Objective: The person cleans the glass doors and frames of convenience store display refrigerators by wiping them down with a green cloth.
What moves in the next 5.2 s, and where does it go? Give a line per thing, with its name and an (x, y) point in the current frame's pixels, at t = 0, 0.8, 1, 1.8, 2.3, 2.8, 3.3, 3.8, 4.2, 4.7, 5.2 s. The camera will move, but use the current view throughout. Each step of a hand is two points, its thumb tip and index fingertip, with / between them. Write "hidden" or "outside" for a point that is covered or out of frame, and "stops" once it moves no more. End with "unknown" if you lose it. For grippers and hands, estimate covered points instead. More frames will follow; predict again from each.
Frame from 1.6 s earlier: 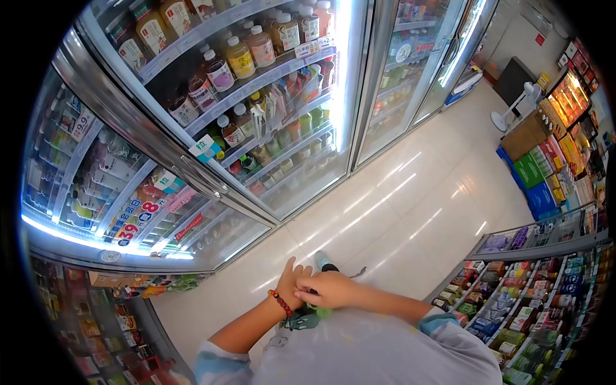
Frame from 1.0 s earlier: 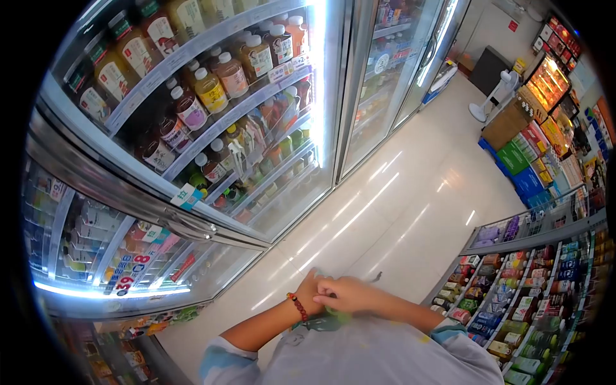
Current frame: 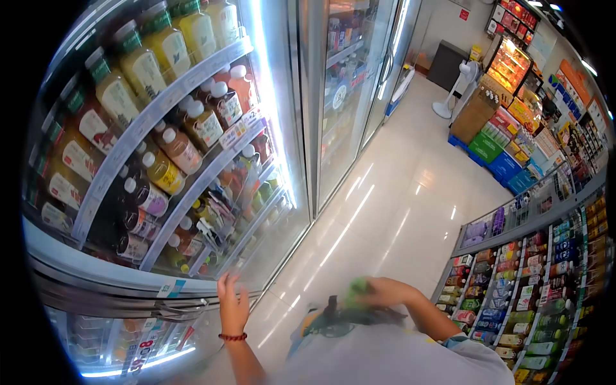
green cleaning cloth: (358, 292) (336, 61) (316, 93) (338, 62) (331, 109) (335, 88) (330, 86) (334, 96) (329, 105) (332, 119) (365, 89)
left hand: (244, 289)/(240, 278) (299, 154)/(281, 121) (313, 131)/(303, 95) (329, 44)/(338, 25) (328, 48)/(340, 29) (328, 48)/(344, 34) (336, 39)/(343, 29) (338, 37)/(340, 31) (334, 41)/(341, 30) (329, 46)/(343, 32) (331, 46)/(338, 32)
right hand: (356, 299)/(357, 289) (337, 72)/(342, 63) (319, 101)/(324, 89) (334, 73)/(346, 60) (323, 116)/(332, 101) (338, 109)/(336, 82) (327, 108)/(333, 81) (327, 112)/(333, 93) (324, 122)/(329, 102) (329, 132)/(329, 118) (362, 93)/(366, 88)

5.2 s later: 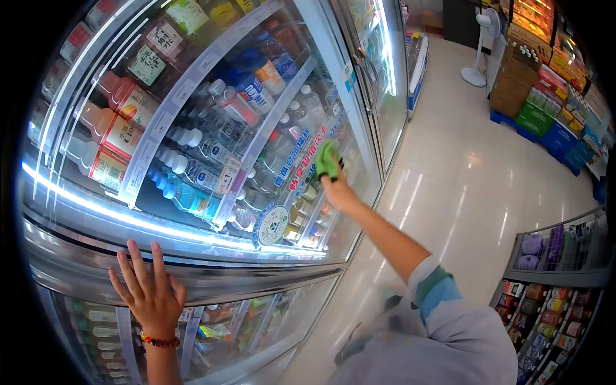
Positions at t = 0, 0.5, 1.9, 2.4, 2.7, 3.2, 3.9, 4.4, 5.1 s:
green cleaning cloth: (328, 161) (345, 82) (464, 250) outside outside hidden hidden hidden hidden
left hand: (161, 276)/(152, 241) (163, 273)/(151, 241) (454, 247)/(444, 241) (412, 159)/(395, 151) (364, 155)/(335, 142) (299, 164)/(239, 187) (286, 178)/(244, 192) (290, 163)/(240, 185) (286, 166)/(243, 182)
right hand: (322, 175)/(332, 155) (325, 89)/(337, 72) (468, 243)/(453, 244) outside outside unknown

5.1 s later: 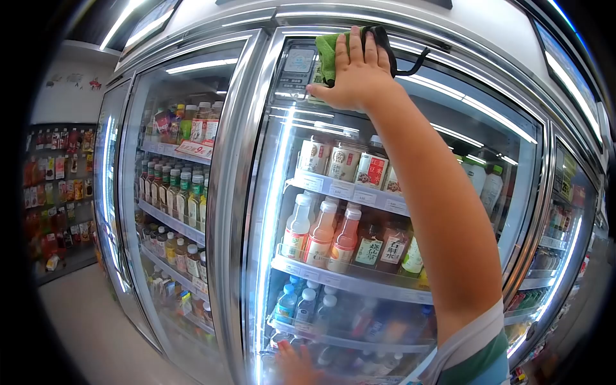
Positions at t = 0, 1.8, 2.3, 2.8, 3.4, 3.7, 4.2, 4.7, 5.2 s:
green cleaning cloth: (348, 55) hidden (372, 274) (335, 332) (308, 365) (404, 308) (360, 384) (437, 331) outside

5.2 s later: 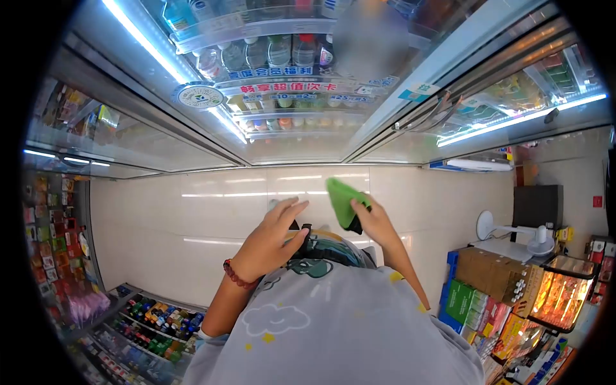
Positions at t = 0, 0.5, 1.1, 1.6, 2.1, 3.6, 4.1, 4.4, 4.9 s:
green cleaning cloth: (346, 204) (359, 224) (365, 234) (390, 267) (416, 279) (549, 96) (564, 129) (580, 133) (564, 102)
left hand: (306, 233)/(306, 207) (347, 228)/(335, 213) (358, 240)/(352, 231) (378, 261)/(378, 251) (408, 271)/(408, 260) (473, 112)/(460, 91) (459, 110)/(457, 89) (452, 111)/(447, 90) (456, 120)/(456, 94)
right hand: (354, 201)/(351, 196) (372, 215)/(363, 211) (383, 229)/(373, 212) (405, 271)/(391, 251) (426, 292)/(414, 273) (540, 110)/(555, 95) (555, 131)/(566, 125) (572, 130)/(583, 128) (559, 111)/(565, 106)

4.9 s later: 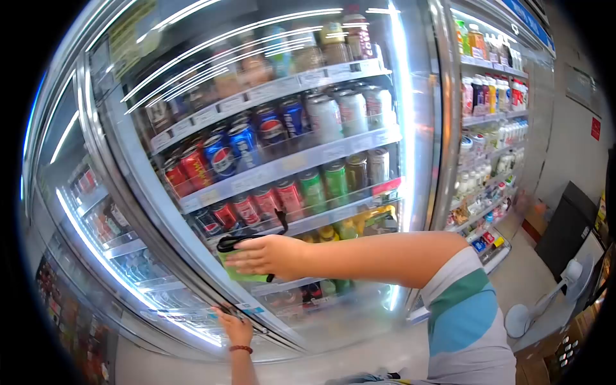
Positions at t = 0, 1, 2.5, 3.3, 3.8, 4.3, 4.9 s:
green cleaning cloth: (243, 259) (85, 61) (437, 201) (442, 219) (427, 273) (449, 200) (422, 283)
left hand: (243, 321)/(212, 308) (249, 321)/(226, 312) (241, 319)/(213, 307) stops
right hand: (264, 266)/(234, 266) (82, 85)/(82, 59) (425, 212)/(443, 196) (430, 222)/(439, 218) (428, 266)/(420, 265) (441, 205)/(442, 210) (425, 271)/(420, 274)

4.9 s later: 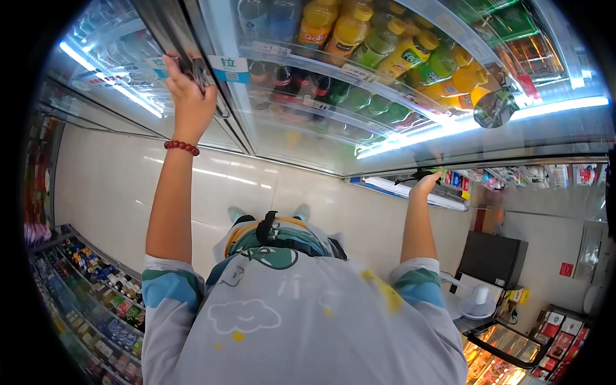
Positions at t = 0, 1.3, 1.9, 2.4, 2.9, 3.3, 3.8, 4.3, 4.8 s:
green cleaning cloth: (429, 175) (395, 151) hidden (132, 24) hidden hidden hidden (175, 101) (229, 116)
left hand: (206, 84)/(165, 61) (204, 89)/(164, 62) (203, 91)/(168, 61) (201, 94)/(166, 63) (203, 96)/(170, 64) (206, 96)/(172, 65) (200, 93)/(162, 64) (157, 197)/(156, 185) (175, 264)/(177, 258)
right hand: (444, 171)/(433, 165) (418, 150)/(404, 137) unknown

